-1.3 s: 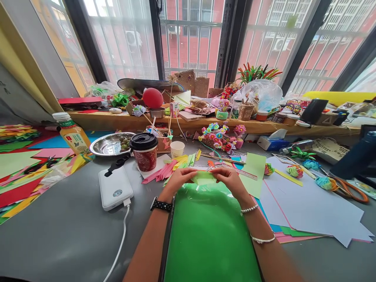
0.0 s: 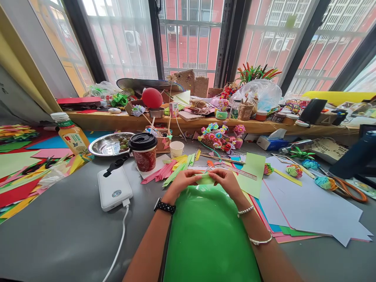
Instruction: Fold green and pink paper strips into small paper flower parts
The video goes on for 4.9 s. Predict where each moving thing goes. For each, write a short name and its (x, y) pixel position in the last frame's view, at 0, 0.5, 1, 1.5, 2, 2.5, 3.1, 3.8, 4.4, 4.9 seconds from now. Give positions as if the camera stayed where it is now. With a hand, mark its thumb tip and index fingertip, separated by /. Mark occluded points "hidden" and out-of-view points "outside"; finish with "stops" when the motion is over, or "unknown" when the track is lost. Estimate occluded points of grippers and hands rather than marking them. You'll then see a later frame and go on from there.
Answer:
folded light green paper piece: (206, 179) (205, 180) (204, 181) (204, 181) (205, 180) (205, 182) (205, 182) (208, 178) (200, 167) (200, 169)
right hand: (209, 174)/(208, 175) (208, 175)/(207, 176) (208, 175)/(207, 176) (207, 175)/(207, 178) (209, 172)/(209, 175) (207, 174)/(207, 178) (208, 175)/(208, 179) (211, 172)/(211, 166) (206, 175)/(205, 178) (206, 175)/(206, 176)

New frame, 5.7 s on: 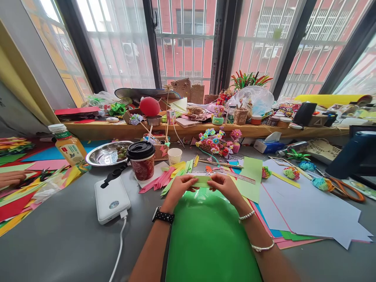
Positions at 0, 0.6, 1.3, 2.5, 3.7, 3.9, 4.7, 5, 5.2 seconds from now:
left hand: (201, 180)/(200, 180) (201, 181)/(201, 178) (201, 178)/(202, 180) (205, 184)/(203, 182) (202, 182)/(200, 184) (202, 180)/(200, 183) (203, 181)/(197, 173) stops

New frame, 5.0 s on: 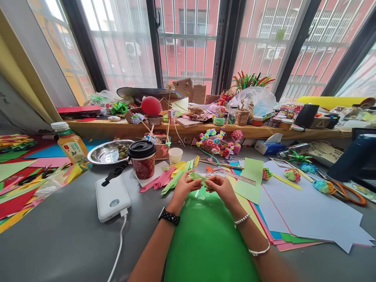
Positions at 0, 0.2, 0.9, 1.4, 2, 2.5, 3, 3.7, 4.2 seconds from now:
folded light green paper piece: (199, 178) (197, 177) (199, 180) (201, 180) (207, 180) (208, 178) (209, 177) (210, 179) (207, 181)
left hand: (203, 180)/(195, 172) (202, 180)/(194, 172) (200, 177)/(195, 172) (202, 178)/(197, 174) (213, 189)/(211, 196) (212, 187)/(210, 193) (209, 183)/(209, 190) (212, 188)/(211, 194) (211, 185)/(211, 192)
right hand: (205, 182)/(206, 183) (205, 182)/(204, 180) (206, 184)/(201, 180) (206, 182)/(205, 179) (208, 179)/(208, 180) (210, 177)/(212, 178) (213, 175)/(214, 176) (216, 173)/(216, 174) (209, 178)/(210, 181)

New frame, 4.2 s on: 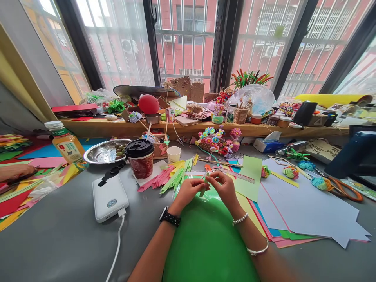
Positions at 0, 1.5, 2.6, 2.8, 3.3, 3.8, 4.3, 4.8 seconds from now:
folded light green paper piece: (205, 179) (206, 177) (201, 176) (197, 174) (199, 174) (208, 170) stops
left hand: (209, 184)/(210, 190) (206, 182)/(204, 187) (205, 180)/(203, 172) (203, 177)/(202, 176) (204, 178)/(202, 183) (178, 167)/(179, 165) (175, 179)/(173, 176) (181, 172)/(178, 169)

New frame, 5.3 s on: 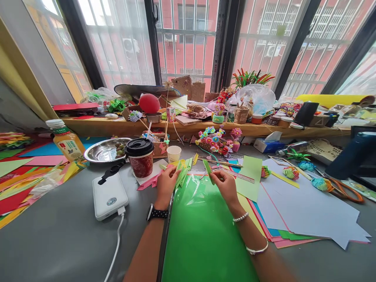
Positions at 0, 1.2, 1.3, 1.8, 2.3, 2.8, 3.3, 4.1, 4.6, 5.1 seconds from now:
folded light green paper piece: (209, 170) (200, 180) (200, 180) (201, 180) (203, 176) stops
folded green paper strip: (178, 167) (197, 177) (198, 178) hidden hidden hidden hidden hidden hidden hidden
folded green paper strip: hidden hidden hidden hidden (177, 180) (178, 174) (177, 167) (203, 176) hidden hidden
left hand: (180, 170)/(179, 168) (197, 173)/(194, 171) (198, 174)/(195, 170) (202, 177)/(202, 173) (173, 170)/(174, 169) (175, 178)/(176, 178) (172, 172)/(174, 171) (204, 181)/(200, 179) (206, 180)/(208, 175) (205, 183)/(210, 178)
right hand: (211, 174)/(210, 176) (201, 182)/(203, 188) (201, 183)/(203, 188) (202, 180)/(202, 183) (206, 178)/(205, 180) stops

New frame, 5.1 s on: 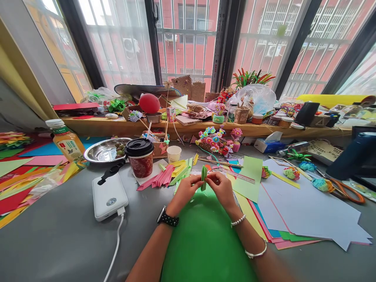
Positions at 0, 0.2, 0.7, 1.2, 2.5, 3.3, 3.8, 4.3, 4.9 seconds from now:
folded green paper strip: (179, 176) (179, 176) (179, 176) hidden (198, 174) (202, 179) hidden hidden hidden
left hand: (205, 183)/(210, 179) (203, 180)/(208, 178) (202, 180)/(206, 183) (197, 176)/(201, 174) (198, 175)/(198, 172) (205, 181)/(206, 178) (205, 182)/(206, 177) (204, 180)/(207, 176) (203, 177)/(204, 177)

